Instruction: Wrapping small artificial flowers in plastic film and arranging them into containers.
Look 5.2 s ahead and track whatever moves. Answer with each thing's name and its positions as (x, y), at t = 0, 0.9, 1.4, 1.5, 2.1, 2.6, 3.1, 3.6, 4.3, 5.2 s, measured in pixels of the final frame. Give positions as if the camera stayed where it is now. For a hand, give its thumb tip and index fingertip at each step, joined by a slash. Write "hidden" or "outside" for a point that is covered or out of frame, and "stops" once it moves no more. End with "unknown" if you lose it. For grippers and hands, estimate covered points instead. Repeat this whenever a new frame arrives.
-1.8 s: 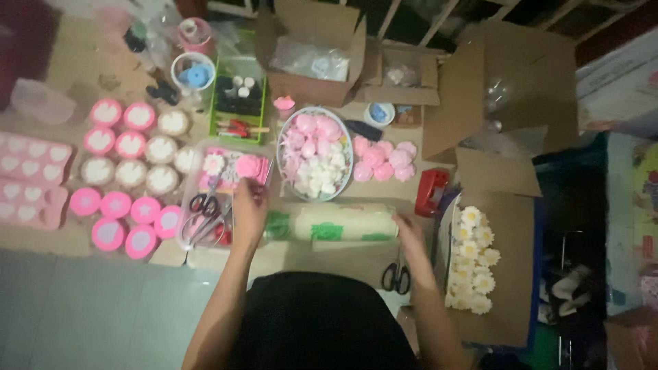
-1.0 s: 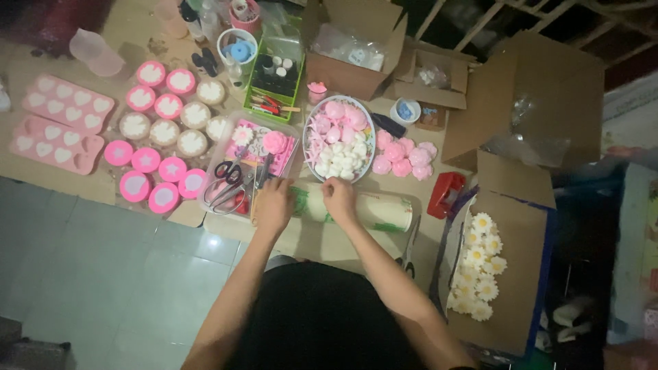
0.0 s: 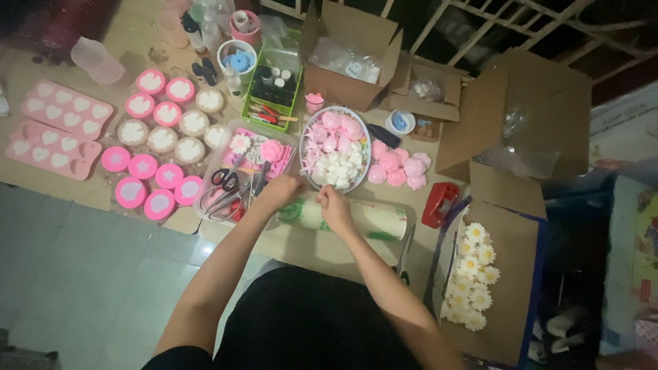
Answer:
roll of plastic film with green print: (342, 217) (336, 213) (343, 232) (343, 227) (344, 204) (332, 204) (333, 208) (345, 219) (349, 230) (349, 230)
large black-handled scissors: (403, 265) (403, 265) (403, 265) (403, 265) (403, 265) (403, 265) (403, 265) (403, 265) (403, 265) (408, 299)
round pale pink artificial flower: hidden hidden hidden hidden (344, 137) (318, 178) (317, 182) (318, 184) (318, 184) (321, 193)
left hand: (300, 191)/(300, 187) (288, 202)/(291, 201) (314, 190)/(314, 189) (314, 182)/(315, 183) (313, 163)/(327, 157) (315, 160)/(326, 156) (316, 161)/(326, 154) (313, 172)/(318, 161) (319, 192)/(318, 182) (323, 190)/(325, 189)
right hand: (321, 195)/(322, 193) (366, 207)/(389, 198) (393, 237)/(394, 242) (392, 228)/(397, 230) (339, 141)/(350, 133) (324, 180)/(323, 172) (327, 185)/(318, 177) (316, 193)/(323, 169) (318, 195)/(323, 186) (405, 314)/(393, 312)

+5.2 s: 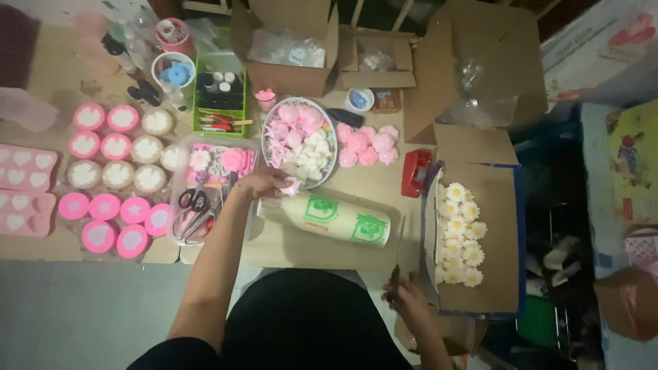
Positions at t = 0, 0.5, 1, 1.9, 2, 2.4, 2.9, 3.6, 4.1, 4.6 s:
large black-handled scissors: (396, 271) (321, 236) (342, 217) (315, 217) (357, 226) (399, 255) (402, 272) stops
round pale pink artificial flower: (291, 186) (288, 182) (284, 177) (284, 156) (283, 142) (345, 152) (381, 179) (383, 175) (394, 202) (381, 193)
left hand: (291, 183)/(294, 181) (289, 181)/(291, 169) (285, 179)/(288, 163) (285, 159)/(285, 140) (281, 145)/(279, 129) (334, 153)/(335, 129) (377, 182)/(375, 148) (378, 177)/(383, 175) (385, 198)/(387, 210) (366, 159)/(391, 184)
right hand: (398, 285)/(387, 285) (338, 228)/(315, 259) (339, 234)/(357, 229) (323, 231)/(329, 219) (356, 234)/(365, 223) (388, 265)/(397, 278) (393, 210)/(399, 195) (393, 179)/(399, 173) (391, 193)/(407, 177) (401, 195)/(406, 182)

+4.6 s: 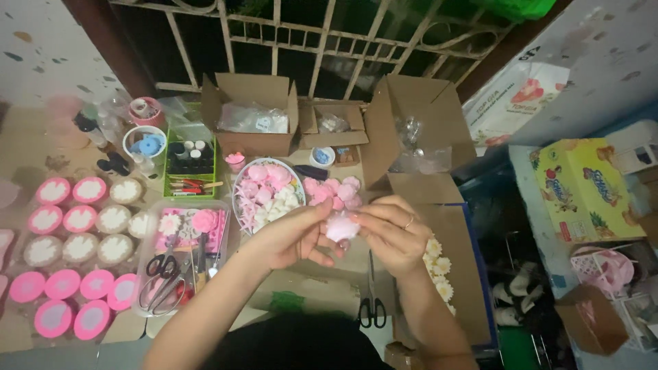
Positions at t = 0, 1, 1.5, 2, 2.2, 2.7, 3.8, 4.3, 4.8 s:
round pale pink artificial flower: (341, 227) (334, 225) (333, 228) (330, 206) (329, 208) (323, 209) (320, 214) (329, 219) (337, 222)
left hand: (325, 200)/(350, 220) (327, 225)/(332, 215) (330, 232)/(335, 220) (329, 213)/(331, 195) (329, 216)/(329, 197) (322, 214)/(324, 195) (310, 213)/(328, 203) (322, 221)/(335, 211) (336, 231)/(342, 212)
right hand: (357, 226)/(358, 213) (345, 231)/(347, 223) (353, 222)/(370, 222) (352, 217)/(352, 212) (352, 216)/(349, 213) (366, 207)/(364, 208) (357, 220)/(356, 215) (347, 230)/(348, 220) (344, 212)/(346, 205)

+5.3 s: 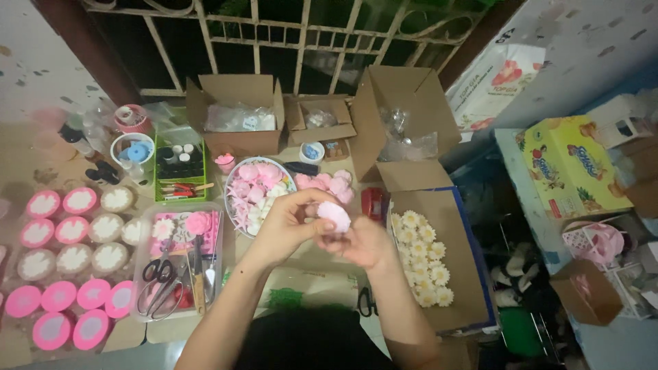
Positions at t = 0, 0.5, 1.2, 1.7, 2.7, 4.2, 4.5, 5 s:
roll of plastic film with green print: (292, 291) (292, 291) (292, 291) (292, 291) (292, 291) (300, 290) (297, 282) (293, 275)
round pale pink artificial flower: (333, 217) (333, 213) (324, 213) (324, 219) (321, 238) hidden hidden hidden
left hand: (332, 226)/(336, 207) (337, 228)/(327, 175) (332, 224)/(317, 178) (320, 227)/(323, 191) (316, 241)/(322, 229) (201, 243)/(203, 249) (231, 261)/(222, 253) (252, 297)/(222, 280)
right hand: (333, 213)/(318, 205) (345, 221)/(346, 210) (338, 208)/(339, 202) (336, 204)/(330, 205) (319, 243)/(318, 248) (360, 273)/(358, 279) (351, 269)/(343, 272) (348, 240)/(340, 243)

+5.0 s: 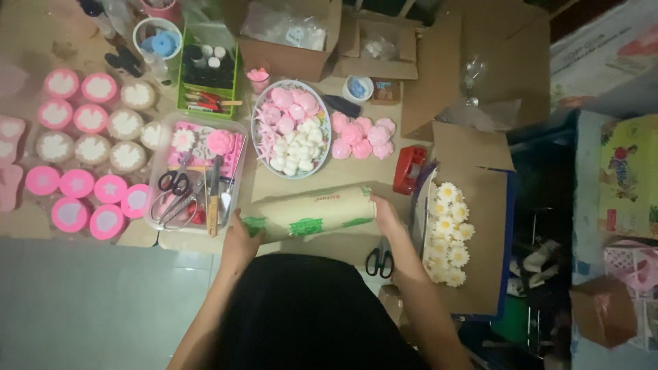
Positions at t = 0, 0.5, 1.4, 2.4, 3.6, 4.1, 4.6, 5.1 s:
roll of plastic film with green print: (307, 214) (303, 212) (304, 217) (297, 217) (296, 221) (303, 221) stops
small pink star-shaped flower: hidden hidden hidden hidden (339, 142) (347, 178) (328, 188) (326, 200)
left hand: (264, 232)/(236, 208) (260, 235)/(235, 212) (248, 207)/(242, 202) (328, 190)/(328, 184) (331, 195)/(331, 192) (332, 186)/(331, 184) (331, 187)/(329, 187) (323, 181)/(323, 181)
right hand: (372, 195)/(363, 195) (326, 201)/(325, 194) (336, 192)/(337, 189) (296, 150)/(297, 144) (347, 142)/(344, 136) (350, 179)/(349, 169) (337, 191)/(326, 183) (334, 191)/(324, 194)

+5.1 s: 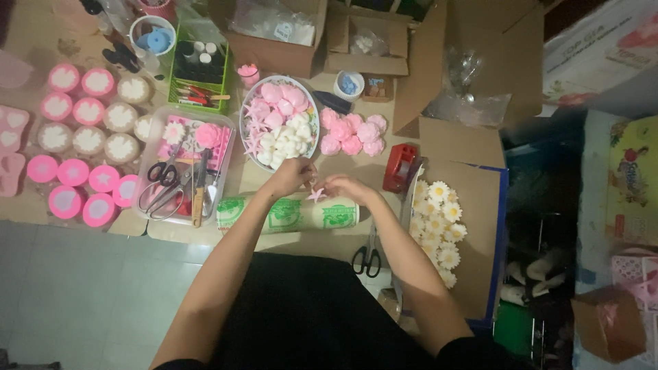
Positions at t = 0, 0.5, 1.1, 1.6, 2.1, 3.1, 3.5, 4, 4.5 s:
large black-handled scissors: (369, 249) (369, 249) (369, 249) (369, 249) (374, 254) (353, 234) (355, 244) (348, 238) (332, 232)
left hand: (312, 175)/(313, 174) (317, 186)/(311, 186) (317, 189)/(321, 188) (322, 197)/(325, 196) (325, 193)/(325, 196) (323, 189)/(324, 189) (323, 191)/(324, 191) (318, 186)/(321, 185) (320, 183)/(321, 181)
right hand: (325, 186)/(315, 188) (321, 203)/(319, 179) (325, 203)/(323, 193) (349, 206)/(356, 196) (362, 270)/(371, 268) (360, 237)/(346, 255) (354, 267)/(376, 251) (354, 264)/(369, 244) (333, 251)/(341, 247)

